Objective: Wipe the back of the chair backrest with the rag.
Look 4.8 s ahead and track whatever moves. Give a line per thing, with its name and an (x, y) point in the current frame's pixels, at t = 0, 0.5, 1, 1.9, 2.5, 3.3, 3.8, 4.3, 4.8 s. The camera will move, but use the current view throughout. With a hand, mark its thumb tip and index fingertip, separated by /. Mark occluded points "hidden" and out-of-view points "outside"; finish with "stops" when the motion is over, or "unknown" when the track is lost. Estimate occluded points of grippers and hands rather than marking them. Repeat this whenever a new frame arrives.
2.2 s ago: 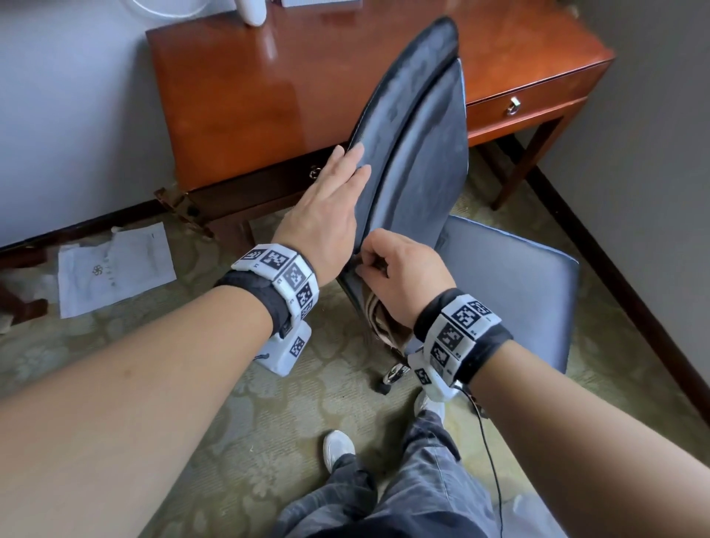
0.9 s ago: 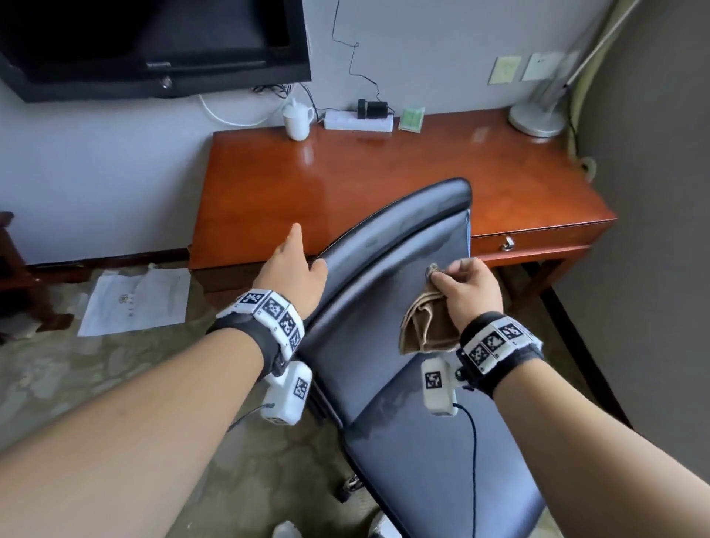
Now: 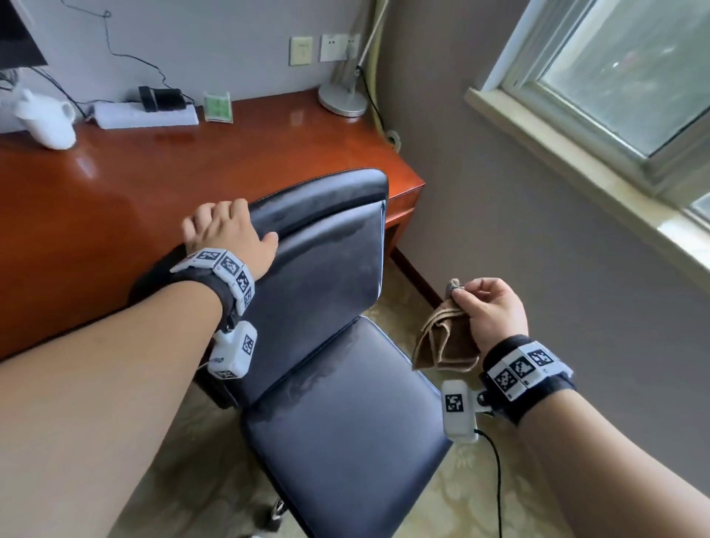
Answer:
black leather swivel chair: (316, 327) (362, 305) (421, 313) (490, 368) (491, 406) (534, 491) (527, 483) stops
brown folded rag: (445, 336) (505, 284) (537, 299) (609, 390) (586, 436) (651, 529) outside outside outside
left hand: (270, 233)/(244, 221) (354, 195)/(310, 175) (426, 202)/(402, 171) (507, 257)/(503, 221) (542, 295)/(532, 260) (615, 444)/(627, 412) (608, 436)/(613, 401) stops
right hand: (452, 289)/(464, 288) (505, 244)/(513, 242) (533, 263)/(541, 261) (594, 353)/(600, 351) (583, 400)/(587, 396) (677, 504)/(686, 504) (683, 519)/(694, 522) outside outside/(707, 513)

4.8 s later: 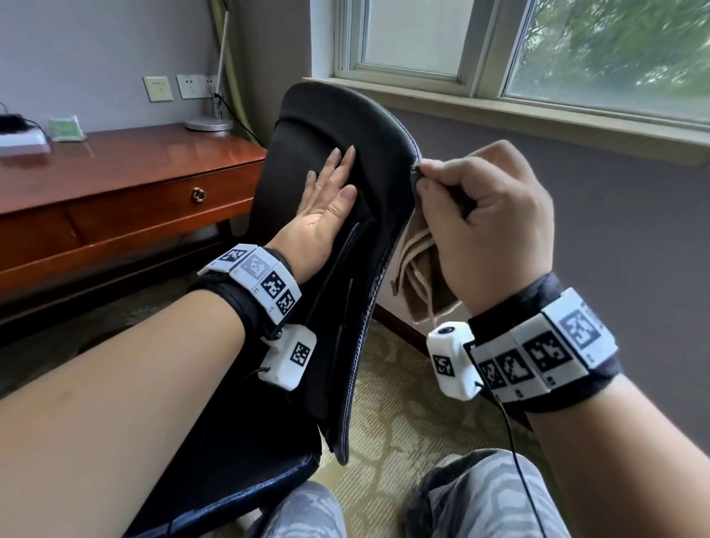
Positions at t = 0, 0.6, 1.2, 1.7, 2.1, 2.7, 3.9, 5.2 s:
black leather swivel chair: (302, 316) (303, 311) (303, 306) (304, 299) (305, 300) (307, 301) (298, 305) (296, 288)
brown folded rag: (423, 261) (413, 280) (412, 266) (423, 252) (435, 205) (399, 298) (390, 358) (377, 334)
left hand: (348, 187)/(350, 153) (353, 183)/(351, 149) (352, 175)/(349, 144) (352, 175)/(349, 143) (353, 174)/(349, 141) (352, 175)/(348, 143) (344, 211)/(339, 175) (329, 241)/(330, 216)
right hand: (433, 176)/(430, 175) (419, 202)/(419, 215) (418, 192)/(417, 199) (417, 167)/(413, 166) (427, 123)/(417, 123) (404, 234)/(415, 236) (379, 295)/(408, 292) (382, 273)/(382, 271)

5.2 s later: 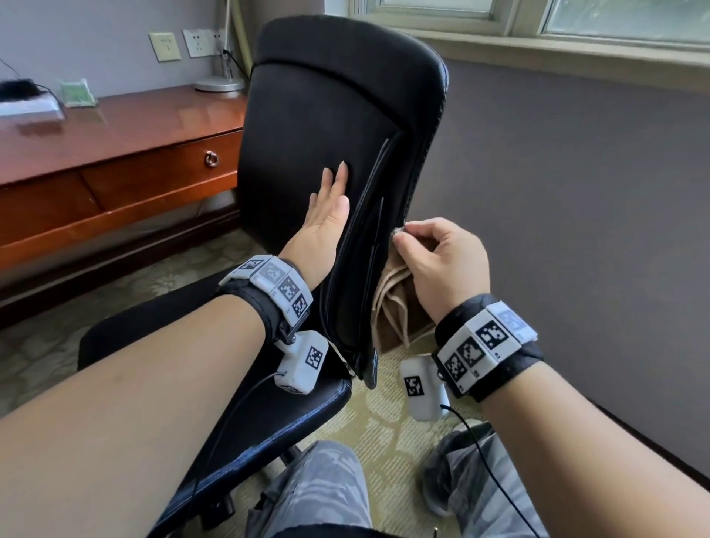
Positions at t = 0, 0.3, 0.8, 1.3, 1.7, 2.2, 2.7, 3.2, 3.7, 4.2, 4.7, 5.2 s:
black leather swivel chair: (311, 250) (312, 249) (311, 249) (307, 255) (305, 250) (297, 252) (298, 260) (298, 268) stops
brown folded rag: (397, 297) (391, 320) (389, 323) (408, 337) (383, 332) (389, 326) (385, 322) (373, 318) (372, 326) (372, 331) (369, 327) (368, 340)
left hand: (345, 197)/(346, 169) (341, 198)/(343, 170) (340, 209)/(340, 174) (318, 304)/(322, 220) (316, 303)/(326, 221) (311, 316)/(298, 268) (320, 376)/(322, 336) (323, 372)/(324, 339) (324, 372)/(323, 339) (328, 366)/(320, 340) stops
right hand: (403, 231)/(403, 230) (393, 258)/(393, 257) (392, 264)/(392, 264) (412, 278)/(414, 276) (388, 273)/(386, 278) (398, 274)/(396, 276) (389, 277)/(390, 274) (385, 275)/(385, 273) (383, 282)/(384, 281) (383, 290)/(384, 288) (384, 287)/(385, 286) (381, 300)/(382, 299)

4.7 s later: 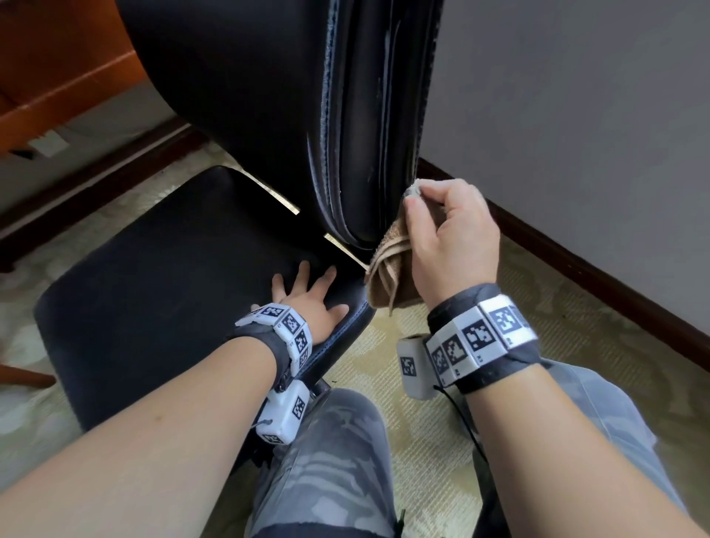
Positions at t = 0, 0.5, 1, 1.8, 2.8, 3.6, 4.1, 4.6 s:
brown folded rag: (392, 264) (392, 280) (432, 293) (394, 300) (395, 302) (395, 305) (396, 305) (408, 322)
left hand: (343, 304)/(331, 268) (343, 303)/(330, 267) (342, 302)/(331, 266) (344, 302)/(330, 266) (359, 284)/(333, 245) stops
right hand: (417, 197)/(418, 194) (411, 218)/(414, 215) (449, 229)/(449, 227) (406, 245)/(408, 247) (406, 246)/(405, 249) (406, 262)/(412, 262) (411, 250)/(412, 257) (420, 277)/(426, 276)

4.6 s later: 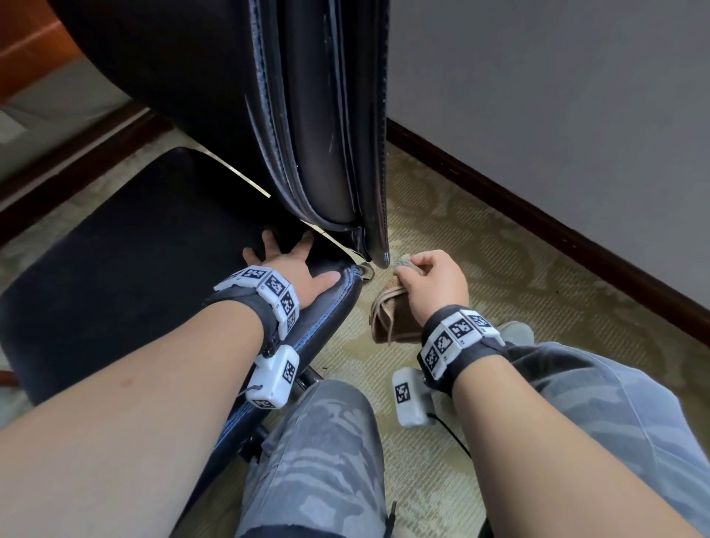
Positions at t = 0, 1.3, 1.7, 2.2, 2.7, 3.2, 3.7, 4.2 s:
black leather swivel chair: (251, 158) (253, 162) (252, 163) (252, 164) (254, 164) (256, 164) (252, 158) (196, 86)
brown folded rag: (392, 311) (394, 317) (375, 304) (382, 317) (375, 308) (374, 308) (382, 286) (391, 201)
left hand: (338, 273)/(309, 231) (339, 274)/(311, 231) (337, 272)/(310, 230) (336, 273)/(310, 231) (336, 273)/(310, 231) (337, 276)/(310, 233) (336, 270)/(309, 229) (236, 177)/(251, 186)
right hand: (403, 262)/(410, 261) (403, 277)/(407, 276) (392, 265)/(386, 269) (389, 280)/(390, 273) (382, 282)/(379, 276) (382, 279)/(383, 271) (391, 250)/(387, 241) (412, 115)/(402, 73)

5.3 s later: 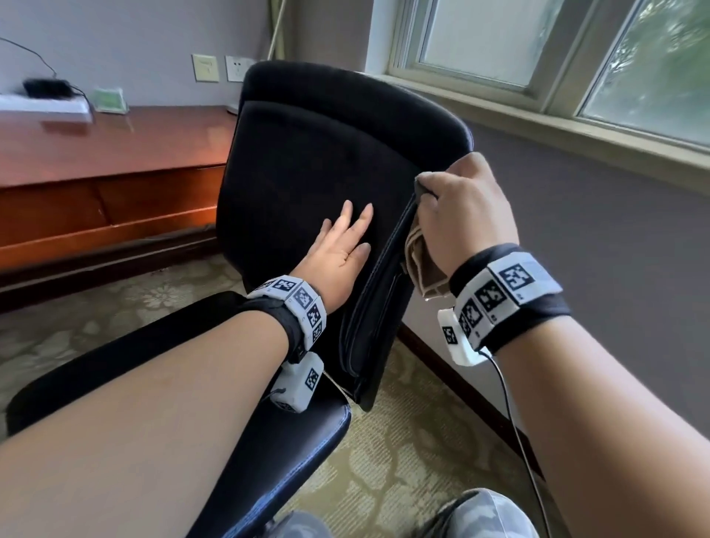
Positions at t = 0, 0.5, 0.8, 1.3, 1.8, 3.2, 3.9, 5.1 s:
black leather swivel chair: (311, 277) (308, 277) (306, 276) (304, 278) (302, 279) (296, 279) (296, 277) (283, 303)
brown folded rag: (423, 255) (412, 292) (408, 280) (402, 308) (401, 295) (371, 350) (367, 347) (355, 371)
left hand: (367, 244)/(372, 207) (366, 244)/(371, 207) (365, 242)/(371, 207) (359, 248)/(371, 210) (350, 259)/(369, 217) (333, 287)/(352, 246) (329, 275)/(324, 283) (303, 427)/(307, 373)
right hand: (434, 188)/(422, 189) (416, 224)/(409, 236) (419, 213)/(402, 215) (401, 242)/(400, 237) (406, 238)/(399, 238) (377, 301)/(370, 301) (380, 301)/(369, 297) (360, 330)/(352, 321)

